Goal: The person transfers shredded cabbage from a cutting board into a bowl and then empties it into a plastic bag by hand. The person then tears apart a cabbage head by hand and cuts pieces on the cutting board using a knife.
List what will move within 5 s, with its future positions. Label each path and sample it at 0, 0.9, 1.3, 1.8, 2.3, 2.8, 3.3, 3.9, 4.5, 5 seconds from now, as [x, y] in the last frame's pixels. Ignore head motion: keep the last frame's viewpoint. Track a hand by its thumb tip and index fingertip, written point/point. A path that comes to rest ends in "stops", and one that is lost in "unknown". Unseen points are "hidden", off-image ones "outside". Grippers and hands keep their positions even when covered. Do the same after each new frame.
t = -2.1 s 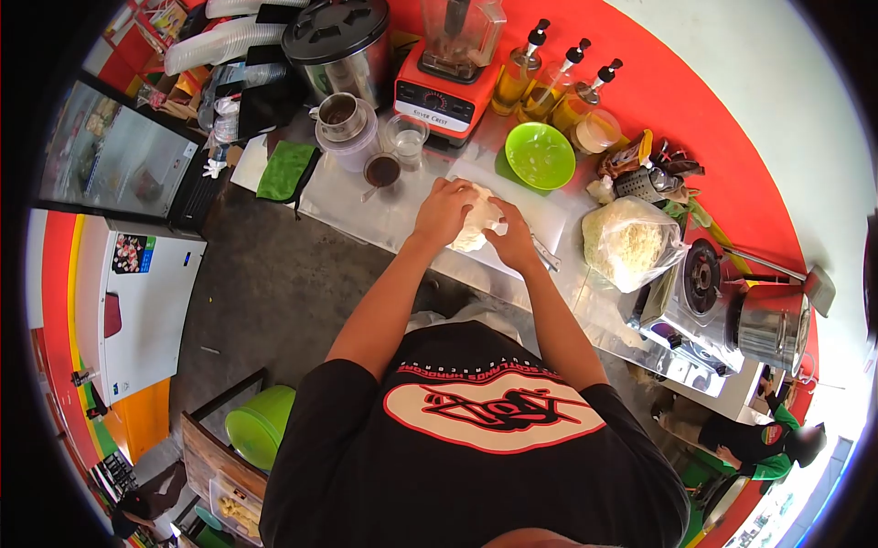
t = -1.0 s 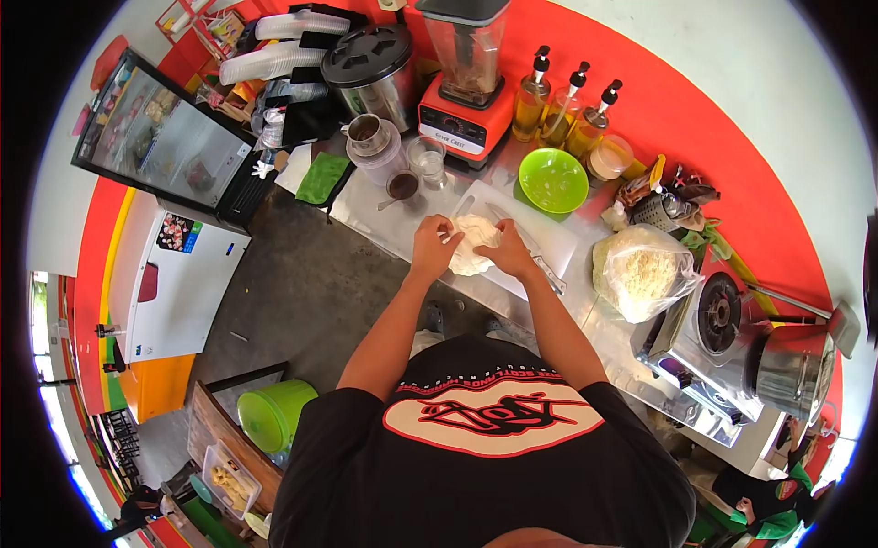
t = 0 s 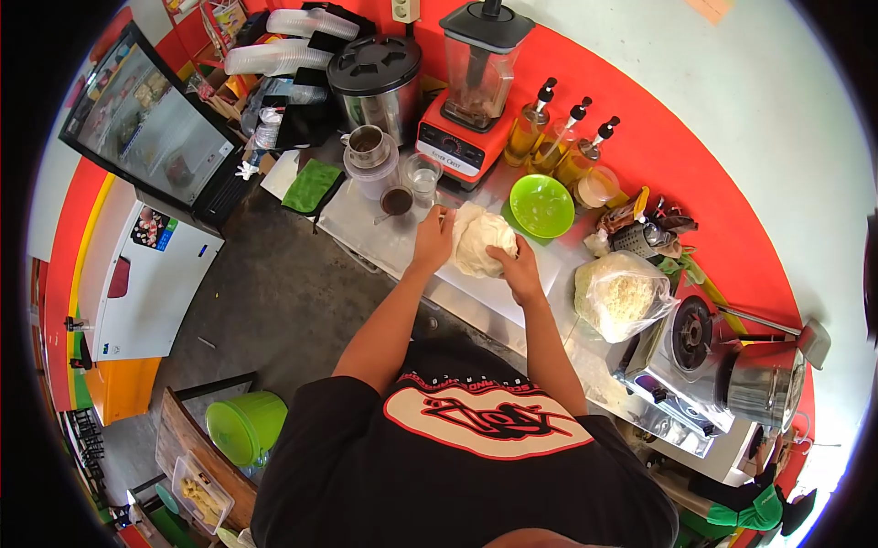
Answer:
pale cabbage head: [483, 241] [479, 225] [483, 216] [490, 215] [486, 222] [490, 221] [497, 227] [505, 223] [506, 221] [493, 225]
large pale cabbage leaf: hidden [465, 195] [465, 189] [463, 187] [452, 190] [460, 178] [462, 186] [464, 178] [460, 179] [449, 187]
left hand: [451, 206]/[448, 208] [459, 211]/[451, 206] [458, 204]/[451, 215] [451, 188]/[451, 183] [461, 201]/[463, 186] [456, 186]/[455, 197] [467, 197]/[466, 183] [467, 185]/[473, 182] [467, 187]/[472, 182] [463, 195]/[462, 182]
right hand: [488, 244]/[499, 231] [481, 218]/[489, 211] [494, 209]/[502, 204] [500, 206]/[508, 196] [492, 223]/[509, 199] [499, 223]/[511, 197] [503, 233]/[519, 202] [523, 234]/[525, 192] [539, 218]/[520, 190] [526, 233]/[505, 189]

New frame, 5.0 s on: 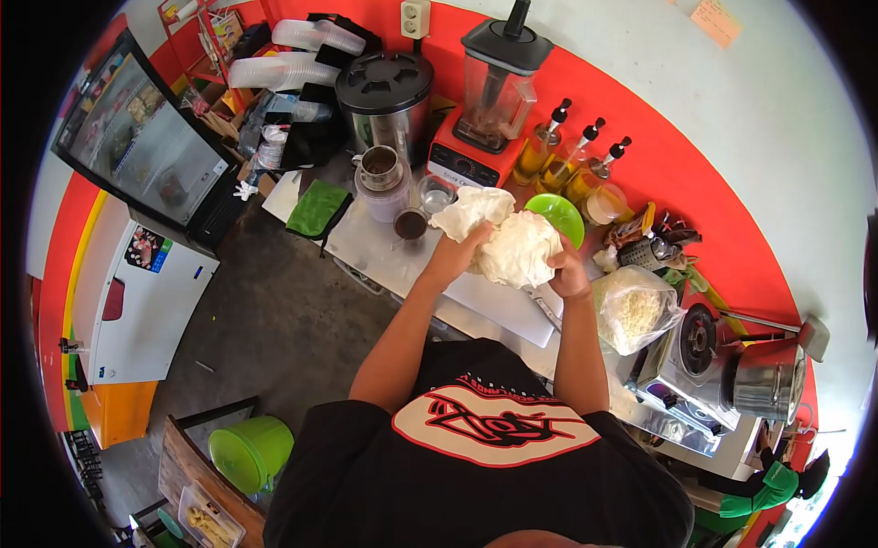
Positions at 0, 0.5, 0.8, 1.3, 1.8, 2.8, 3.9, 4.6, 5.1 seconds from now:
pale cabbage head: [519, 249] [506, 231] [510, 231] [514, 237] [527, 224] [503, 234] [608, 362] stops
large pale cabbage leaf: [472, 211] [462, 210] [471, 209] [474, 220] [507, 248] [457, 219] [532, 309] [509, 283] [506, 271]
left hand: [488, 220]/[483, 206] [479, 220]/[479, 202] [490, 219]/[490, 198] [491, 223]/[486, 201] [508, 235]/[504, 205] [475, 210]/[474, 207] [538, 324]/[528, 313] [507, 295]/[498, 292] [489, 282]/[485, 278]
right hand: [553, 257]/[528, 213] [523, 224]/[532, 212] [505, 213]/[523, 206] [524, 219]/[522, 204] [511, 226]/[545, 192] [526, 223]/[506, 213] [578, 372]/[578, 334] [559, 338]/[569, 302] [546, 317]/[549, 305]

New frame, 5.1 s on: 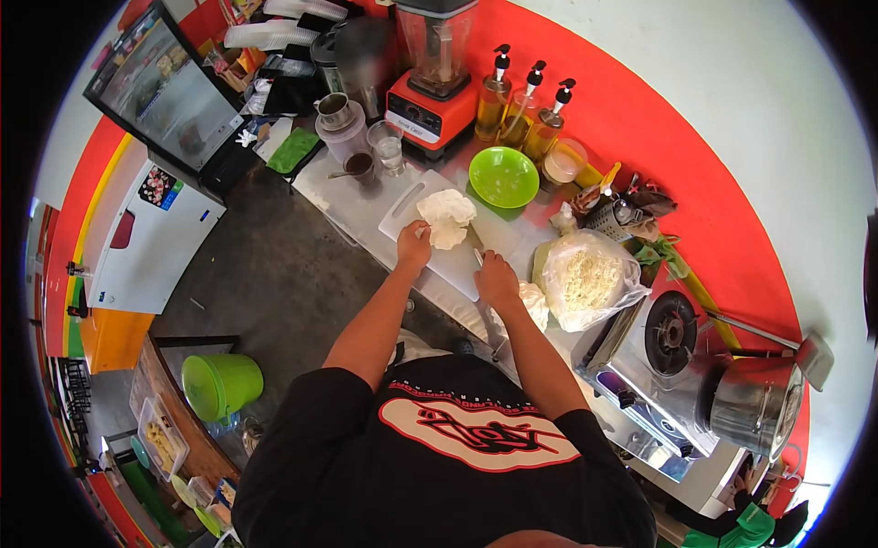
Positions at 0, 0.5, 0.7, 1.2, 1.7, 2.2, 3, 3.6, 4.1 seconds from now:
large pale cabbage leaf: [446, 216] [451, 214] [443, 211] [449, 214] [450, 214] [457, 207] [460, 207] [496, 237] [402, 180]
steel kitchen knife: [475, 242] [497, 241] [471, 239] [458, 257] [451, 255] [450, 247] [500, 214] [516, 212] [448, 188]
left hand: [426, 224]/[424, 221] [428, 224]/[421, 211] [431, 227]/[424, 215] [428, 227]/[425, 220] [431, 231]/[424, 222] [434, 240]/[426, 231] [452, 231]/[453, 215] [472, 246]/[481, 240] [390, 202]/[396, 190]
right hand: [480, 268]/[488, 258] [502, 259]/[513, 261] [485, 269]/[495, 267] [465, 274]/[475, 273] [463, 276]/[467, 275] [463, 272]/[467, 268] [498, 255]/[506, 255] [517, 254]/[522, 256] [454, 228]/[460, 230]

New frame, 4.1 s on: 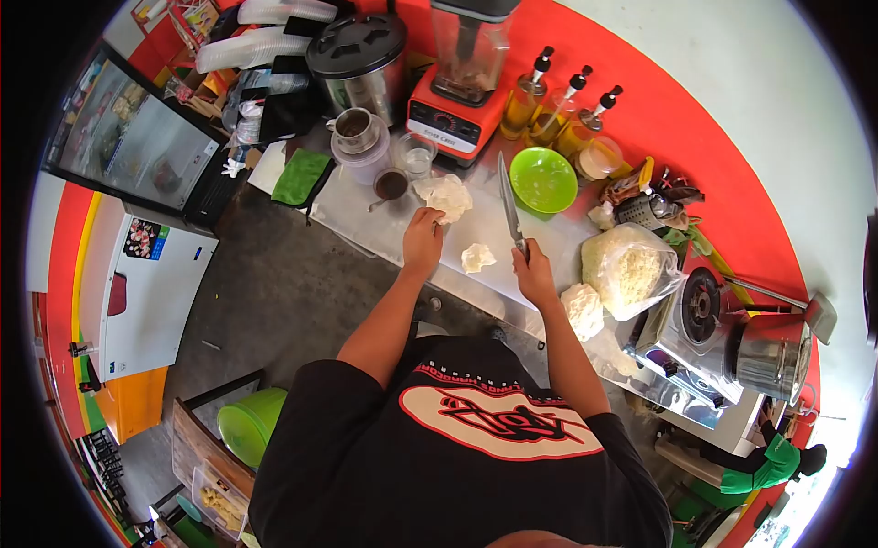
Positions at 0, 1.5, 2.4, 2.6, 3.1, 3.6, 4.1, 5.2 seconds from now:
steel kitchen knife: [510, 210] [499, 243] [498, 248] [499, 248] [491, 239] [488, 243] stops
small cabbage stem piece: [477, 258] [482, 243] [493, 239] stops
left hand: [438, 224]/[443, 211] [487, 241]/[486, 232] [485, 241]/[484, 238] stops
right hand: [515, 246]/[519, 246] [511, 275]/[521, 270] [506, 270]/[512, 265] [510, 277]/[515, 272] [499, 270]/[511, 268] [497, 273]/[507, 272] stops

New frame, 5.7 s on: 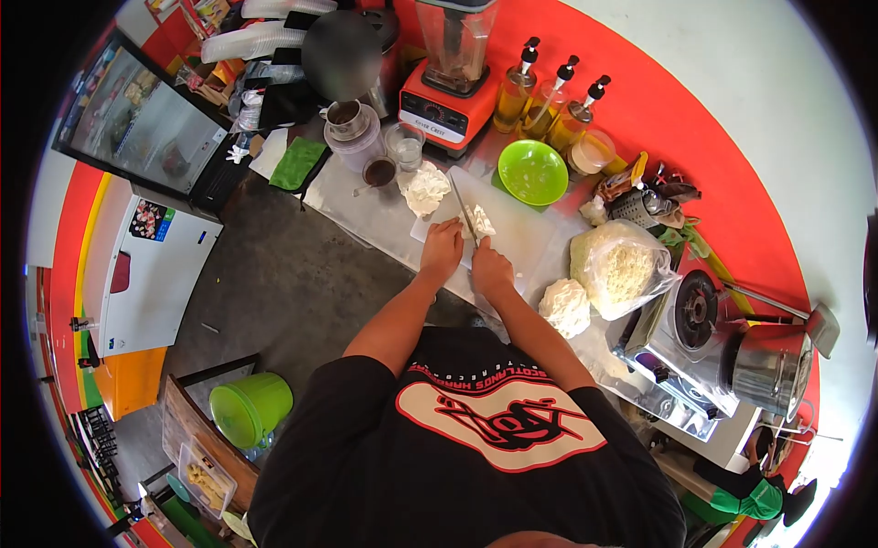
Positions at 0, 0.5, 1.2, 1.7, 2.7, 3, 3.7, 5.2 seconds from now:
steel kitchen knife: [466, 216] [463, 221] [462, 219] [525, 221] [478, 216] [480, 210] [484, 222] [483, 224]
small cabbage stem piece: [479, 221] [481, 221] [481, 220] [476, 222] [465, 221] [460, 219] stops
left hand: [458, 229]/[462, 223] [459, 228]/[460, 220] [459, 228]/[459, 222] [516, 273]/[520, 266] [455, 233]/[457, 227] [458, 231]/[459, 228] [482, 233]/[482, 233] [475, 235]/[476, 235]
right hand: [474, 247]/[485, 247] [470, 254]/[483, 254] [472, 250]/[483, 249] [530, 258]/[539, 258] [482, 246]/[494, 246] [484, 242]/[496, 242] [489, 259]/[500, 259] [486, 262]/[493, 258]

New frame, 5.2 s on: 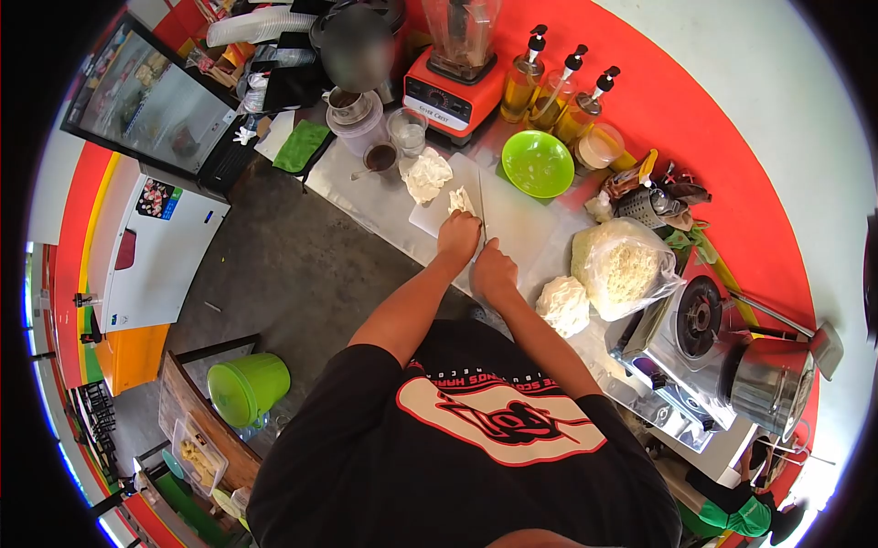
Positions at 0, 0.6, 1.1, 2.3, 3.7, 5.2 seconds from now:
steel kitchen knife: [483, 214] [484, 207] [489, 222] [498, 232] [492, 228] [490, 227]
left hand: [475, 225]/[476, 224] [474, 228]/[478, 224] [460, 237]/[456, 231] [489, 234]/[490, 223] [486, 229]/[486, 221] [484, 228]/[483, 221]
right hand: [484, 253]/[492, 249] [490, 245]/[496, 242] [487, 253]/[498, 253] [503, 269]/[513, 267] [494, 265]/[503, 255] [493, 262]/[498, 255]

